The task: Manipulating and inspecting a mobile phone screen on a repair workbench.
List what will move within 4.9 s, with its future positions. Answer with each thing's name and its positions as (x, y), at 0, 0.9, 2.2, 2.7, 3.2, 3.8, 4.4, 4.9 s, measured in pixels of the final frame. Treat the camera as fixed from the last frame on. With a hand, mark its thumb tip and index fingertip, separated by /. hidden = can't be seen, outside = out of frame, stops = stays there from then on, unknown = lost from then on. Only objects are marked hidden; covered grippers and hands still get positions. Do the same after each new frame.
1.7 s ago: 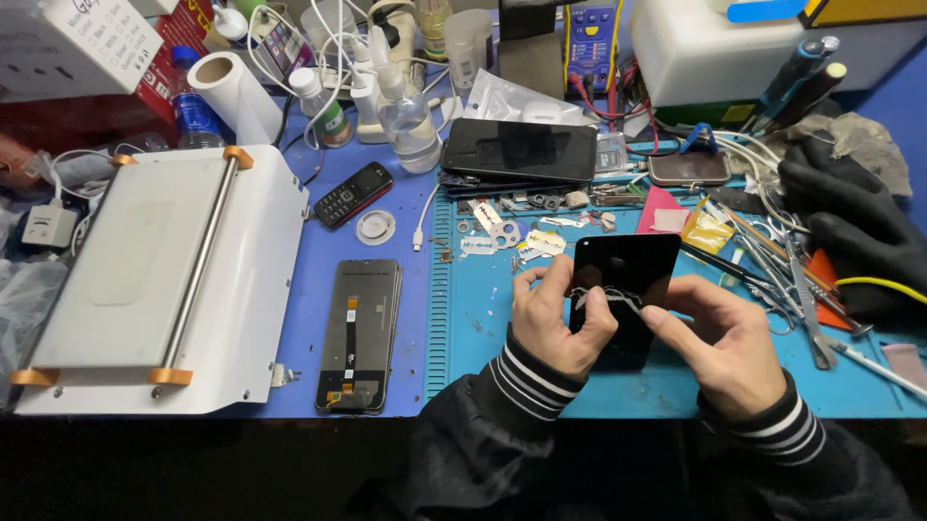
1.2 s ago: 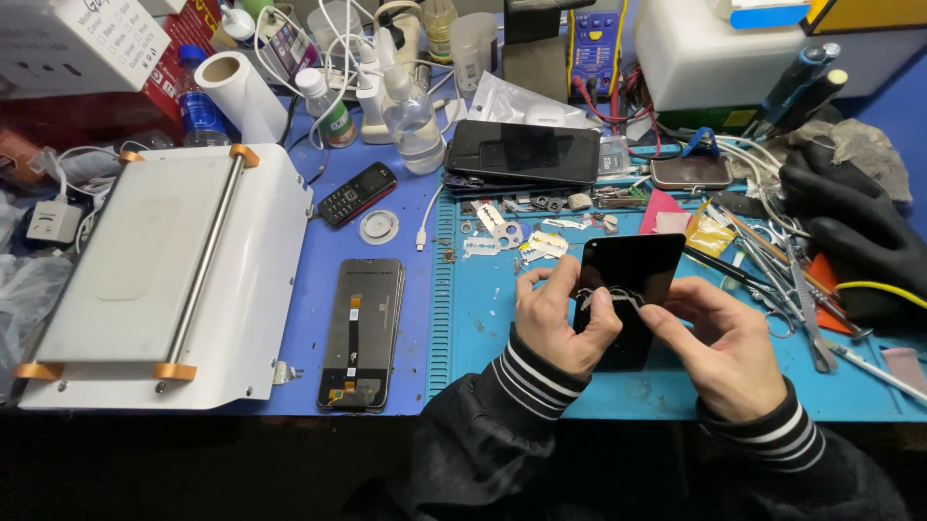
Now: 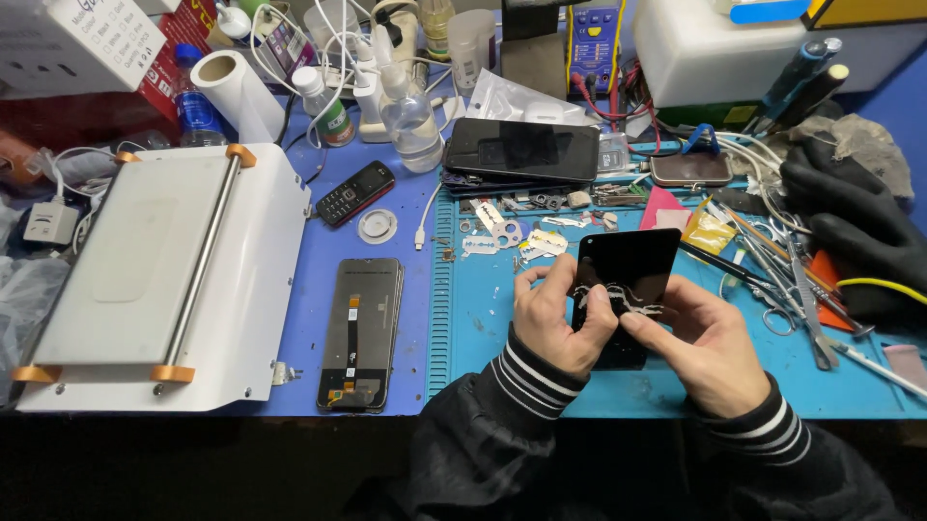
left hand: (598, 292)/(583, 302) (595, 293)/(585, 300) (595, 293)/(581, 301) (596, 295)/(583, 301) (598, 294)/(583, 299) (598, 294)/(581, 301) (595, 294)/(578, 302) (561, 296)/(573, 248)
right hand: (626, 322)/(626, 294) (635, 281)/(629, 262) (632, 306)/(632, 287) (639, 311)/(647, 292) (637, 299)/(642, 301) (653, 309)/(654, 298) (656, 316)/(656, 301) (650, 280)/(648, 282)

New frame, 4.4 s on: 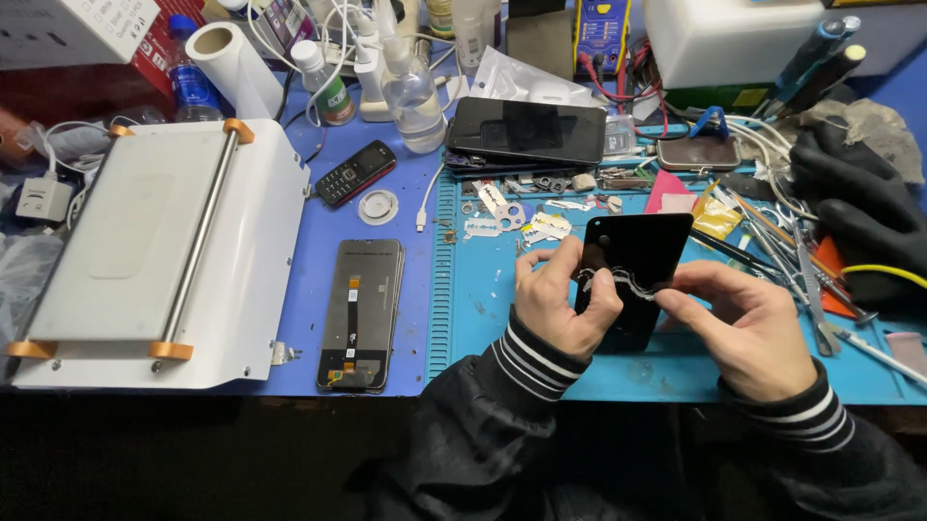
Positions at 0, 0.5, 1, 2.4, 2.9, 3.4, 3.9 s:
left hand: (602, 276)/(584, 284) (568, 277)/(581, 230) (650, 269)/(594, 256) (619, 280)/(605, 265) (634, 275)/(608, 262) (639, 279)/(602, 261) (642, 271)/(608, 252)
right hand: (662, 300)/(664, 286) (658, 264)/(656, 265) (668, 262)/(649, 278) stops

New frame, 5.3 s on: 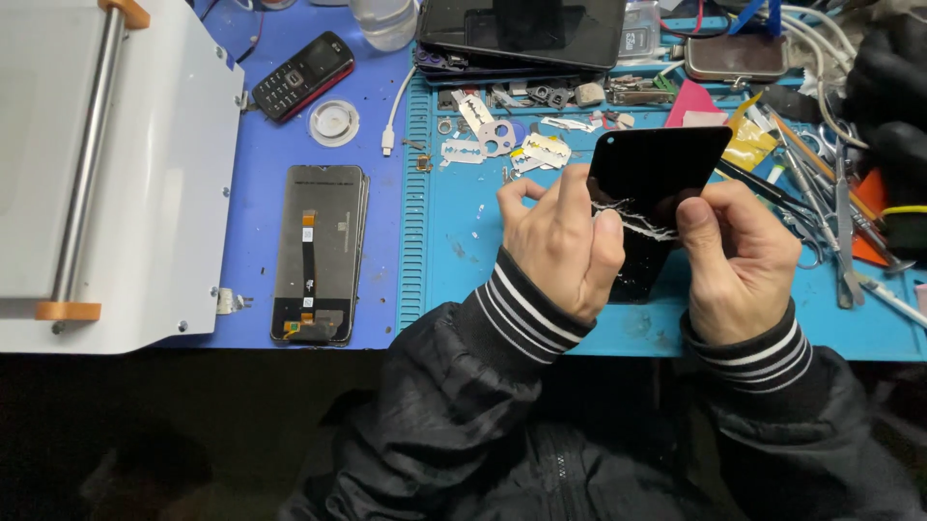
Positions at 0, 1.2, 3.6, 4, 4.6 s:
black phone screen with adhesive residue: (647, 211) (664, 170) (635, 234) (637, 216) (646, 238)
left hand: (606, 218)/(605, 183) (633, 189)/(593, 119) (644, 226)/(599, 224) (627, 212)/(603, 202) (651, 220)/(608, 202)
right hand: (690, 200)/(684, 222) (711, 166)/(706, 187) unknown

